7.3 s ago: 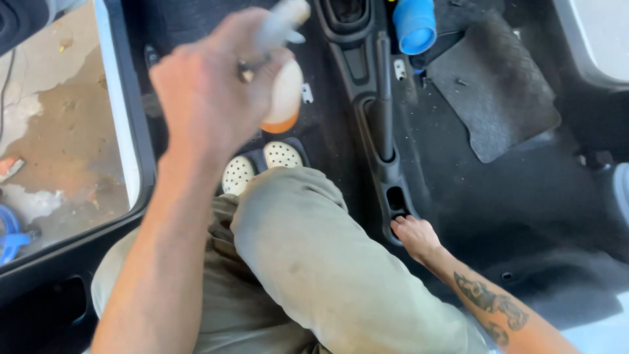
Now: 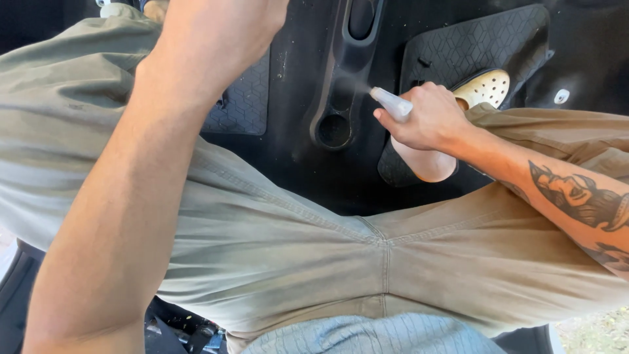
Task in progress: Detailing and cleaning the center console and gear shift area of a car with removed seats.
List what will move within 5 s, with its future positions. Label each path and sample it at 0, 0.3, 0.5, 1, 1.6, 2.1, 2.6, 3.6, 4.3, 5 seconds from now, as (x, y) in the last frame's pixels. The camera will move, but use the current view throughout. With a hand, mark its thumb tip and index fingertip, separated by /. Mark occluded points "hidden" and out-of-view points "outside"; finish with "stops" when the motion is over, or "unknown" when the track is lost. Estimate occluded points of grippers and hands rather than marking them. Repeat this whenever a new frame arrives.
translucent spray bottle with orange liquid: (418, 143) (417, 151) (420, 158) (423, 140) (425, 139) (422, 148) (422, 155) (409, 161) (413, 165) (415, 159)
black detailing brush: hidden outside (331, 63) (338, 93) (337, 99) (345, 101) (324, 141) (329, 120) (334, 120) (334, 142)
right hand: (380, 116)/(394, 116) (374, 133)/(382, 128) (374, 131)/(384, 130) (390, 120)/(393, 120) (395, 128)/(385, 123) (393, 137)/(385, 136) (392, 152)/(383, 150) (377, 164)/(373, 154) (375, 174)/(382, 162) (394, 162)/(376, 159)

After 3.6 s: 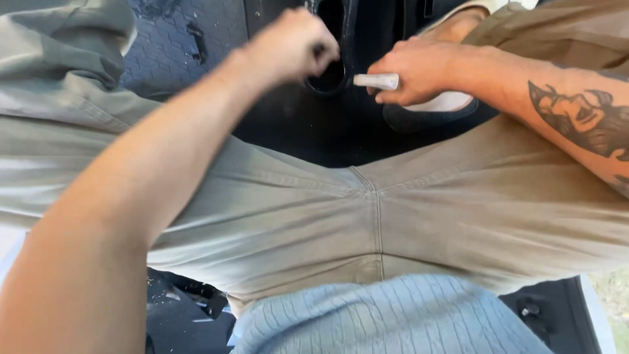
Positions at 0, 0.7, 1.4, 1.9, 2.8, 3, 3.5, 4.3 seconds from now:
translucent spray bottle with orange liquid: (421, 92) (425, 96) (428, 89) (430, 68) (438, 51) (430, 80) (425, 106) (432, 87)
black detailing brush: (318, 51) (325, 51) (327, 78) (301, 96) (340, 98) (316, 99) (317, 55) outside
left hand: (315, 65)/(320, 67) (318, 67)/(322, 71) (317, 80)/(322, 82) (295, 106)/(294, 110) (324, 120)/(317, 120) (310, 107)/(310, 110) unknown
right hand: (381, 100)/(376, 89) (379, 112)/(387, 97) (402, 96)/(380, 95) (399, 72)/(383, 65) (397, 65)/(383, 56) (399, 82)/(384, 74) (389, 100)/(401, 95) (400, 63)/(396, 52)

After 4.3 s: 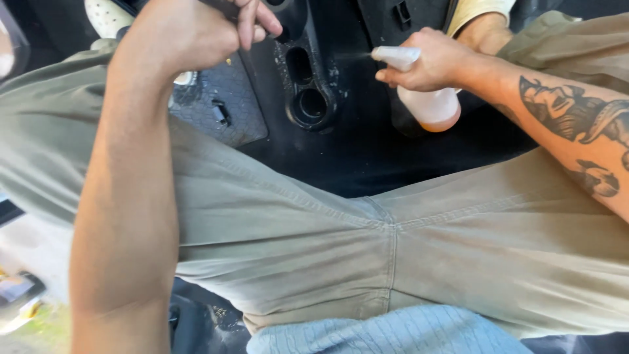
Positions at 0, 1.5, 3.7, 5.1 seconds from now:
translucent spray bottle with orange liquid: (425, 90) (420, 33) outside outside
black detailing brush: (231, 10) outside hidden (354, 86)
left hand: (249, 35)/(242, 45) outside outside (355, 90)/(353, 90)
right hand: (380, 80)/(377, 69) (359, 2)/(370, 24) outside outside

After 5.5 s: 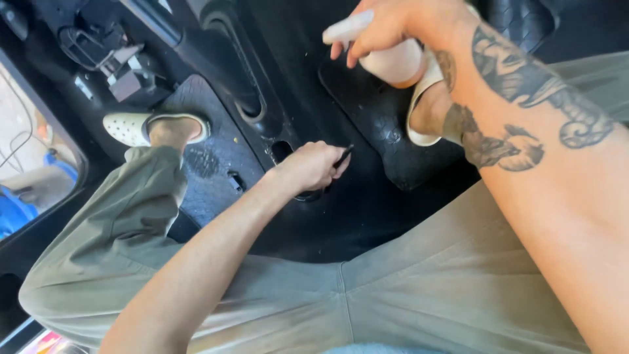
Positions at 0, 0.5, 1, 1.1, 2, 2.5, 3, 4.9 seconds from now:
translucent spray bottle with orange liquid: (385, 53) (388, 57) (388, 53) (385, 53) (380, 59) (325, 108) (300, 173) hidden
black detailing brush: (340, 159) (296, 89) (273, 30) (245, 14) (266, 63) (222, 123) (145, 180) (50, 82)
left hand: (334, 155)/(333, 154) (289, 117)/(297, 112) (262, 52)/(267, 50) (250, 47)/(256, 44) (254, 80)/(263, 79) (223, 134)/(233, 133) (152, 180)/(157, 182) (68, 78)/(44, 78)
right hand: (355, 62)/(341, 53) (355, 69)/(340, 60) (353, 62)/(340, 53) (352, 61)/(339, 52) (349, 60)/(338, 60) (276, 95)/(280, 86) (253, 135)/(281, 137) unknown

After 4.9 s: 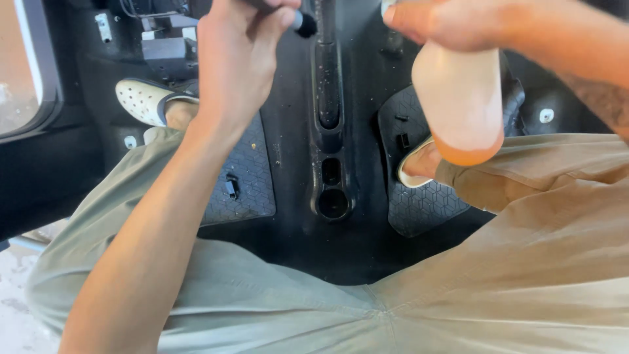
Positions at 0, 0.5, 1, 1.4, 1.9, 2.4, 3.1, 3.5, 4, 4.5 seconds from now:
translucent spray bottle with orange liquid: hidden (526, 7) outside outside outside outside outside outside outside outside
black detailing brush: (275, 10) (346, 25) outside outside (365, 15) (375, 21) (348, 68) (344, 98) (337, 123) (336, 108)
left hand: (289, 16)/(279, 5) (324, 13)/(345, 3) unknown

